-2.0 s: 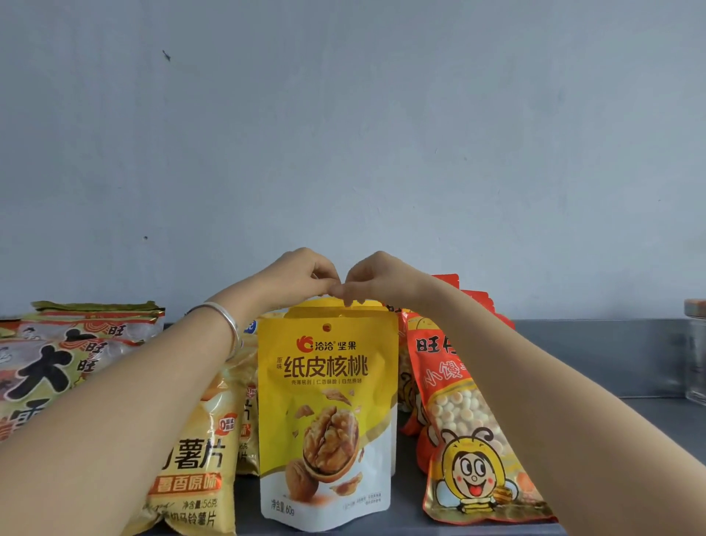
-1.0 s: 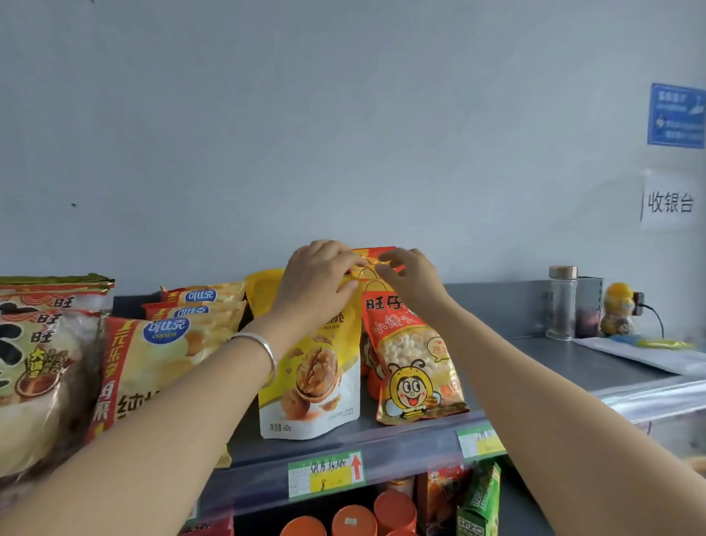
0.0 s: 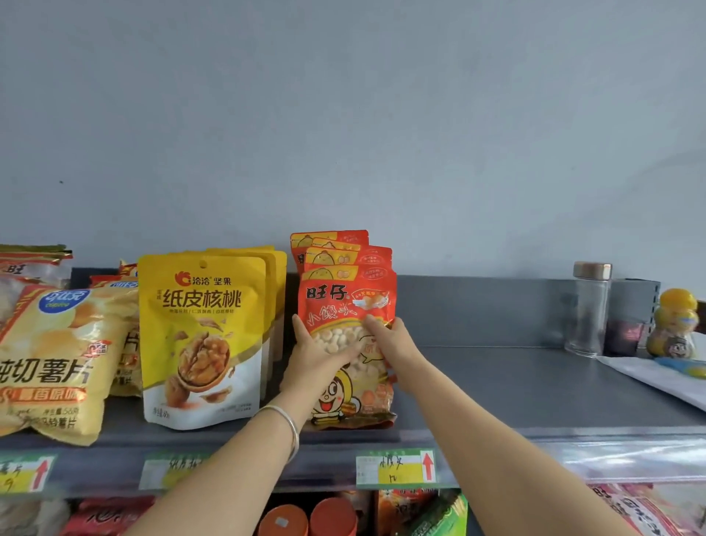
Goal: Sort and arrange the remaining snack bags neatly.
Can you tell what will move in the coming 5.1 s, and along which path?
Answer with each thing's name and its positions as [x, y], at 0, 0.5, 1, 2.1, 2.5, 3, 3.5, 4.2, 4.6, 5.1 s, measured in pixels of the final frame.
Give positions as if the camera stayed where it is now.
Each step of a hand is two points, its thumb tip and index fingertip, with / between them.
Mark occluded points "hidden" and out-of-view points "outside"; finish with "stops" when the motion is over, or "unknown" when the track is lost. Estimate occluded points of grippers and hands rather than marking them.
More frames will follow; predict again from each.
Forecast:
red mini bun snack bag with bee: [349, 345] [355, 343] [356, 360] [356, 360] [356, 360] [356, 359] [358, 350] [356, 347] [365, 339] [365, 339]
red mini bun snack bag: [329, 240] [329, 240] [329, 240] [360, 235] [366, 239] [350, 239] stops
left hand: [363, 341]/[292, 313] [365, 318]/[306, 297] [350, 253]/[334, 231] [345, 240]/[342, 232] [354, 240]/[349, 231] [363, 279]/[355, 259] [362, 355]/[308, 319] [360, 363]/[324, 322] [331, 371]/[332, 335] [89, 427]/[98, 376]
right hand: [363, 316]/[373, 324] [379, 298]/[407, 294] [377, 254]/[377, 242] [381, 239]/[377, 243] [388, 240]/[385, 257] [396, 277]/[402, 276] [378, 330]/[403, 318] [374, 343]/[398, 318] [342, 333]/[347, 316] [113, 401]/[137, 366]

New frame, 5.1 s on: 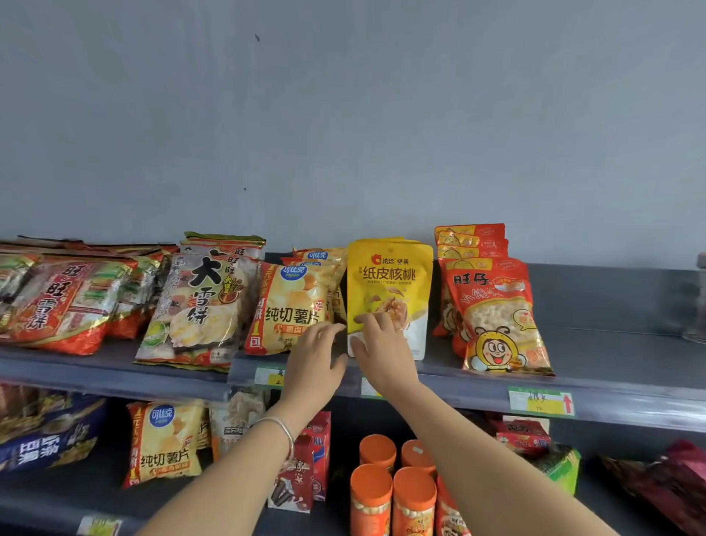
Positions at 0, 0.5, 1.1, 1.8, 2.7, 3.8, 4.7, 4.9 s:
yellow potato chip bag: [293, 307] [294, 304] [304, 315] [318, 308] stops
silver big rice cracker bag: [201, 304] [201, 304] [201, 304] [209, 303] [198, 315] [233, 319] [210, 321] [200, 316]
silver big rice cracker bag: [221, 250] [221, 250] [221, 250] [221, 250] [203, 249] [237, 259] [213, 253] [225, 255]
left hand: [344, 348]/[341, 318] [290, 323]/[274, 284] [283, 297]/[259, 266] [193, 322]/[164, 289] [181, 256]/[170, 241] [191, 241]/[224, 255] [171, 260]/[176, 259] [171, 286]/[169, 279]
right hand: [354, 334]/[357, 315] [289, 304]/[288, 289] [270, 268]/[276, 263] [206, 308]/[260, 290] [217, 238]/[225, 231] [232, 234]/[231, 235] [206, 251]/[220, 238] [192, 282]/[214, 260]

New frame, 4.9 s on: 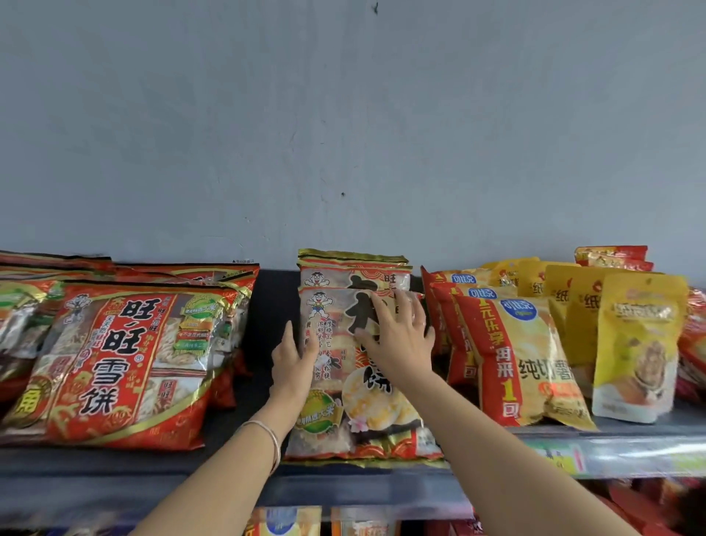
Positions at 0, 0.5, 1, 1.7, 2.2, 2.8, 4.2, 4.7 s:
silver big rice cracker bag: [355, 370] [361, 369] [380, 353] stops
red rice cracker bag: [121, 365] [121, 365] [121, 365] [140, 371] [153, 374] [187, 374] [199, 371] [203, 372]
red rice cracker bag: [165, 279] [165, 279] [165, 279] [165, 279] [178, 279] [199, 281] [195, 288] [213, 286]
red rice cracker bag: [182, 269] [182, 269] [182, 269] [182, 269] [182, 269] [189, 267] [175, 270] [197, 265]
left hand: [313, 330]/[288, 317] [345, 362]/[313, 335] [249, 365]/[249, 342] [121, 289]/[122, 270] [154, 257]/[166, 257] [170, 255]/[175, 265] [121, 270]/[158, 295] [147, 275]/[174, 286]
right hand: [356, 325]/[372, 291] [370, 348]/[388, 313] [288, 344]/[287, 321] [166, 280]/[167, 268] [176, 272]/[175, 283] [199, 266]/[202, 264] [205, 264]/[200, 259] [241, 256]/[237, 258]

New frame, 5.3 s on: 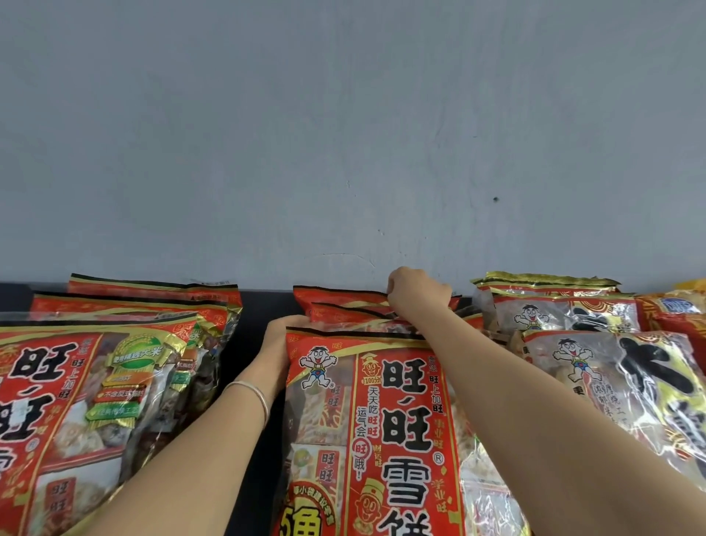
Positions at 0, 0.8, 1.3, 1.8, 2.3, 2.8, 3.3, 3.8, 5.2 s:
red rice cracker bag: [397, 442] [397, 447] [397, 447] [397, 447] [391, 458] [386, 443] [392, 436] [394, 434] [436, 406]
red rice cracker bag: [364, 320] [360, 321] [397, 323] [400, 324] [391, 318] stops
red rice cracker bag: [353, 298] [386, 297] stops
red rice cracker bag: [66, 425] [66, 425] [66, 425] [66, 425] [66, 425] [66, 425] [66, 425] [66, 425] [74, 442]
left hand: [323, 323]/[324, 327] [323, 286]/[329, 286] [376, 288]/[373, 298] [392, 296]/[388, 279] [388, 320]/[384, 298] [393, 436]/[371, 383] outside/[360, 453] outside/[351, 462] [18, 369]/[31, 328]
right hand: [402, 290]/[392, 290] [370, 306]/[395, 321] [401, 297]/[413, 313] [413, 286]/[414, 284] [409, 316]/[410, 296] [410, 461]/[414, 394] outside/[454, 456] [453, 535]/[454, 458] [96, 321]/[113, 317]

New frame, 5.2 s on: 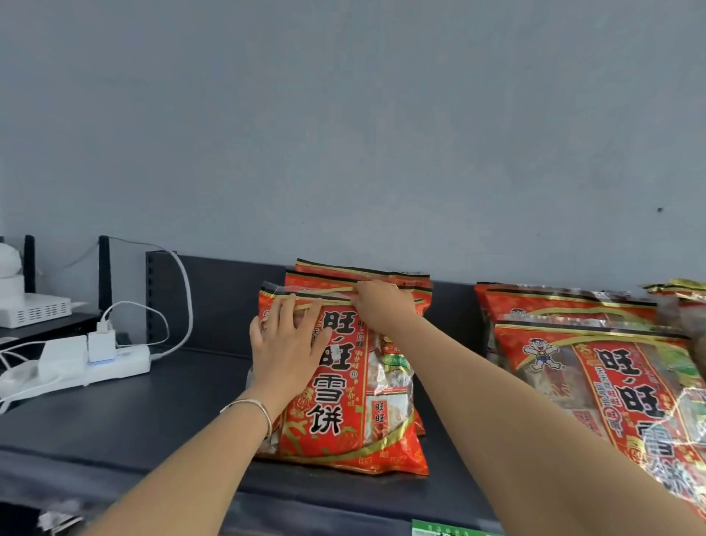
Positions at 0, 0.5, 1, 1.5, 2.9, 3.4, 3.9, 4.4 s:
red rice cracker bag: [336, 381] [335, 386] [363, 391] stops
red rice cracker bag: [336, 285] [336, 285] [336, 285] [363, 292] [380, 294] [377, 299] [374, 303] [380, 302]
red rice cracker bag: [362, 273] [362, 273] [362, 273] [362, 273] [373, 276] [376, 276] [364, 274] [382, 273]
left hand: [329, 324]/[315, 297] [303, 299]/[269, 289] [326, 304]/[297, 281] [357, 278]/[353, 268] [381, 296]/[373, 306] [378, 275]/[367, 288] stops
right hand: [354, 296]/[355, 294] [366, 289]/[365, 295] [386, 290]/[386, 297] [393, 272]/[390, 282] [395, 278]/[388, 282] [396, 262]/[393, 268] [388, 268]/[379, 269] [413, 266]/[402, 265]

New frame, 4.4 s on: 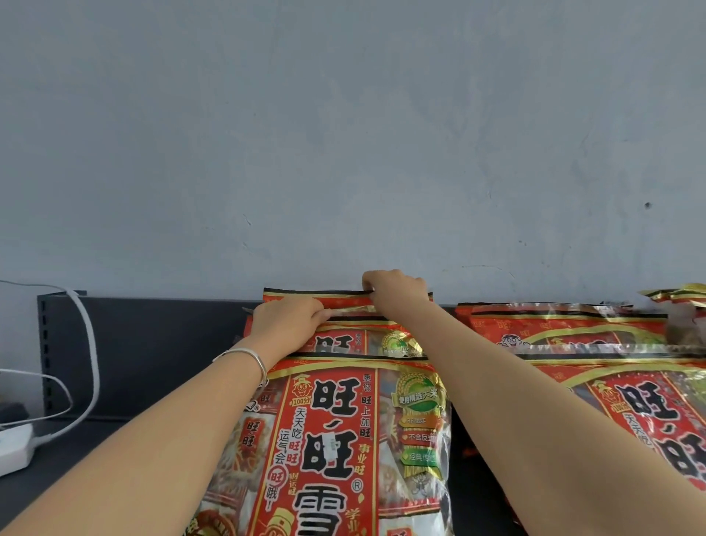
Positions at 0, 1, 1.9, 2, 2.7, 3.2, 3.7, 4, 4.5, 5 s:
red rice cracker bag: [629, 425] [629, 425] [629, 425] [629, 425] [629, 425] [629, 425] [629, 425] [629, 425] [609, 444] [600, 437]
red rice cracker bag: [331, 459] [322, 479] [323, 484] [322, 488] [320, 493] [306, 504] [312, 504] [315, 513] stops
red rice cracker bag: [344, 337] [328, 335] stops
left hand: [334, 306]/[320, 324] [305, 357]/[292, 328] [269, 484]/[229, 422] [272, 503]/[229, 421] outside/[315, 474] outside/[333, 504] outside/[342, 484] [375, 488]/[380, 441] outside/[558, 474] outside/[559, 483]
right hand: [381, 290]/[367, 289] [346, 348]/[348, 326] [371, 465]/[432, 417] [377, 466]/[434, 418] [409, 475]/[441, 434] [340, 532]/[371, 446] [369, 517]/[381, 452] [424, 512]/[417, 449] outside/[575, 451] outside/[576, 439]

